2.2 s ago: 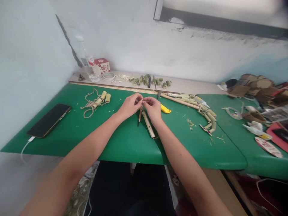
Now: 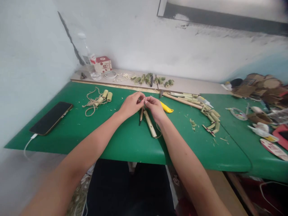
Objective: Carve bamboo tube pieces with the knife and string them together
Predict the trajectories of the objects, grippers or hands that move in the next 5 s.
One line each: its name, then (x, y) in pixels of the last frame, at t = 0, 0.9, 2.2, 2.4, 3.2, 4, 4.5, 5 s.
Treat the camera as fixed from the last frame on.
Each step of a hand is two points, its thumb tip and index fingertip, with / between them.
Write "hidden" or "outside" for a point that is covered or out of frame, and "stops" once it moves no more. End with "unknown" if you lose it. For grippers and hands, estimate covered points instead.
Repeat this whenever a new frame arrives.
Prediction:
small pale bamboo sliver: hidden (143, 98) (146, 100) (147, 101) (147, 102) stops
right hand: (142, 101)/(143, 102) (144, 101)/(142, 99) (147, 102)/(148, 102) stops

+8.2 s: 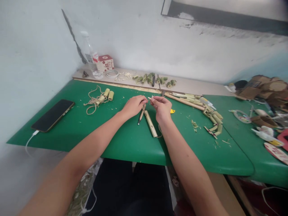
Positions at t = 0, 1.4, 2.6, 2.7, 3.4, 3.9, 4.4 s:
right hand: (151, 99)/(154, 98) (148, 100)/(151, 99) (146, 100)/(149, 101) (147, 100)/(149, 102) (146, 103)/(146, 103) (147, 102)/(146, 104) (148, 102)/(148, 104)

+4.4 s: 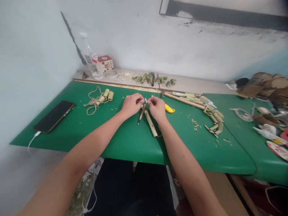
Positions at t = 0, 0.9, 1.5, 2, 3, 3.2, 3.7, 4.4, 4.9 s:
long bamboo tube with holes: (151, 124) (151, 124) (153, 121) (155, 110) (148, 92) (148, 93) (148, 93) (146, 92) (132, 84)
piece of twine: (160, 135) (159, 126) (150, 102) (166, 114) (163, 95) (165, 93) (170, 94) (164, 95) (139, 92)
small pale bamboo sliver: (146, 100) (152, 99) (153, 97) hidden hidden hidden hidden hidden hidden
left hand: (142, 101)/(143, 103) (143, 107)/(148, 107) (146, 117)/(148, 116) (148, 110)/(151, 108) (141, 95)/(143, 92) (140, 95)/(143, 92) (140, 95)/(140, 87) (140, 90)/(136, 89) (130, 86)/(132, 90)
right hand: (148, 102)/(147, 104) (154, 100)/(152, 101) (155, 98)/(154, 96) (175, 90)/(173, 90) (168, 89)/(167, 93) (176, 88)/(174, 93) (186, 92)/(185, 96) (174, 90)/(172, 93) (147, 98)/(148, 91)

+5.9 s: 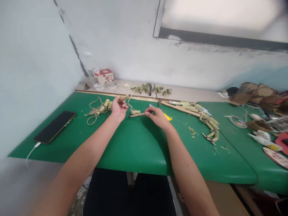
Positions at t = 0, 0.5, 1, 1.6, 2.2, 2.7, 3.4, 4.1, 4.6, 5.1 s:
long bamboo tube with holes: (125, 98) (129, 99) (130, 99) (132, 101) (137, 100) (139, 100) (139, 100) (141, 101) (128, 96) (138, 101)
wooden pencil with dark tip: (139, 115) (154, 102) (155, 101) (149, 106) (151, 106) (152, 106) (152, 108) (152, 109) (151, 106) (144, 110)
piece of twine: (130, 106) (136, 113) (138, 113) (140, 115) (141, 113) (141, 113) (141, 114) (141, 114) stops
left hand: (121, 97)/(121, 99) (123, 95)/(121, 100) (125, 95)/(123, 100) (127, 93)/(121, 95) (126, 92)/(126, 95) (127, 93)/(126, 95) (129, 93)/(126, 93) (134, 95)/(131, 93) (118, 89)/(115, 90) (136, 100)/(136, 97)
right hand: (145, 113)/(145, 114) (169, 97)/(168, 101) (166, 98)/(165, 101) (147, 105)/(148, 106) (151, 104)/(151, 105) (152, 103)/(153, 106) (150, 106)/(152, 107) (149, 106)/(152, 108) (156, 104)/(157, 106) (147, 111)/(147, 109)

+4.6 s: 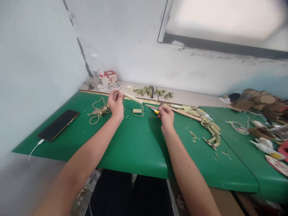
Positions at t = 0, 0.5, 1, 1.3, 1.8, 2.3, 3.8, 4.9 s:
long bamboo tube with holes: (131, 97) (140, 103) (144, 107) (143, 105) (148, 107) (149, 105) (141, 103) (143, 105)
wooden pencil with dark tip: (153, 108) (146, 112) hidden hidden hidden hidden hidden (148, 115)
piece of twine: (141, 115) (141, 115) (144, 112) (146, 110) hidden hidden (143, 110) (153, 105)
small pale bamboo sliver: hidden hidden hidden hidden (150, 104) (151, 100) (140, 94) (155, 103)
left hand: (122, 90)/(118, 92) (139, 102)/(139, 99) (147, 109)/(147, 105) (145, 107)/(142, 100) (150, 110)/(150, 105) (149, 109)/(149, 106) (142, 103)/(141, 102) (144, 107)/(144, 104)
right hand: (157, 107)/(159, 108) (149, 113)/(148, 111) (144, 112)/(143, 111) (143, 114)/(144, 112) (143, 113)/(143, 111) (141, 114)/(141, 111) (140, 117)/(140, 117) (157, 105)/(156, 103)

